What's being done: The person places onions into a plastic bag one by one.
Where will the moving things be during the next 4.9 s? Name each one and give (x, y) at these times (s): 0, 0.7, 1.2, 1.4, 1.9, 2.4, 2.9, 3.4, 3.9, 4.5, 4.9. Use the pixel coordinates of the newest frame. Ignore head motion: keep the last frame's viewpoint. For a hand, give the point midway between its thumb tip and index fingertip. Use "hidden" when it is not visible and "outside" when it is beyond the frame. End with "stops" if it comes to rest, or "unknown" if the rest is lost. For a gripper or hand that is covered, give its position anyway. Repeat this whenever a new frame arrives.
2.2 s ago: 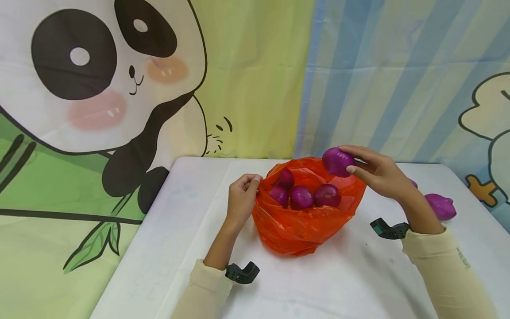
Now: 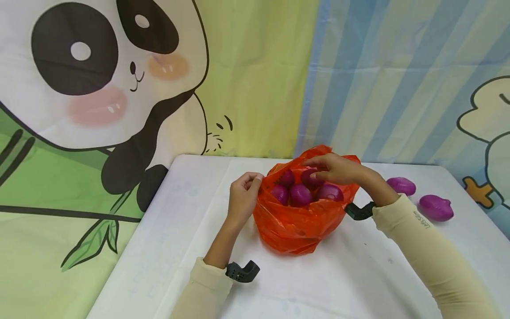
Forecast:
purple onion: (401, 186) (401, 186) (401, 186) (401, 186) (401, 186) (401, 186) (401, 186) (401, 186) (398, 185) (392, 178) (390, 170)
right hand: (306, 172) (318, 167) (346, 166) (357, 168) (370, 173) (388, 173) (403, 167) (395, 172) (392, 180) (387, 173) (383, 164)

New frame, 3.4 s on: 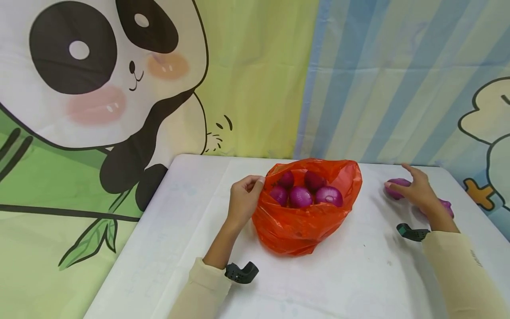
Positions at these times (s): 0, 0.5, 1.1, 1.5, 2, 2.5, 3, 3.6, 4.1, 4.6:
purple onion: (397, 188) (396, 187) (390, 180) (387, 172) (374, 161) (358, 150) (335, 152) (308, 166) (305, 178) (301, 187)
right hand: (395, 173) (392, 181) (387, 174) (383, 165) (377, 154) (361, 143) (338, 146) (310, 159) (307, 171) (298, 181)

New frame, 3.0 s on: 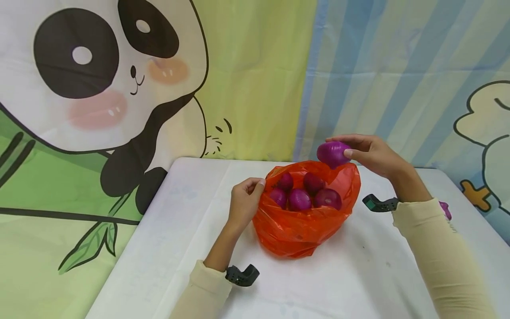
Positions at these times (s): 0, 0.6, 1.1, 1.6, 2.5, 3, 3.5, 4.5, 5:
purple onion: (333, 153) (308, 167) (305, 180) (300, 189) (301, 180) stops
right hand: (336, 148) (309, 161) (306, 172) (297, 183) (298, 179) (301, 178) (309, 180) (361, 179) (388, 179)

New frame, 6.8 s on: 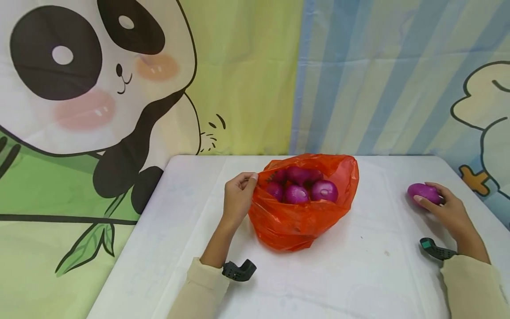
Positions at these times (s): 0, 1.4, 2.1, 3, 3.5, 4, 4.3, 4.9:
purple onion: (423, 195) (400, 196) (390, 184) (373, 163) (356, 153) (340, 147) (333, 142) (306, 155)
right hand: (426, 189) (398, 193) (388, 181) (371, 163) (357, 152) (340, 146) (334, 142) (307, 155)

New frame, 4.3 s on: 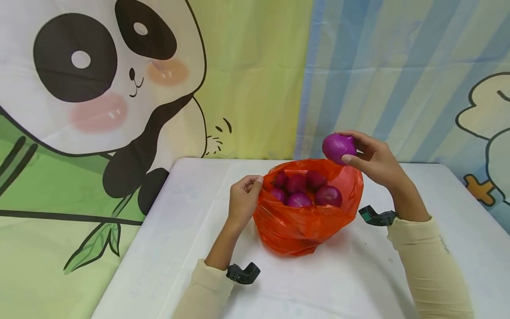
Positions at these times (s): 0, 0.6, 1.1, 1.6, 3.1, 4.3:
purple onion: (339, 148) (312, 160) (306, 182) (302, 188) (311, 188) (314, 188)
right hand: (339, 147) (312, 160) (305, 180) (300, 186) (306, 188) (324, 186)

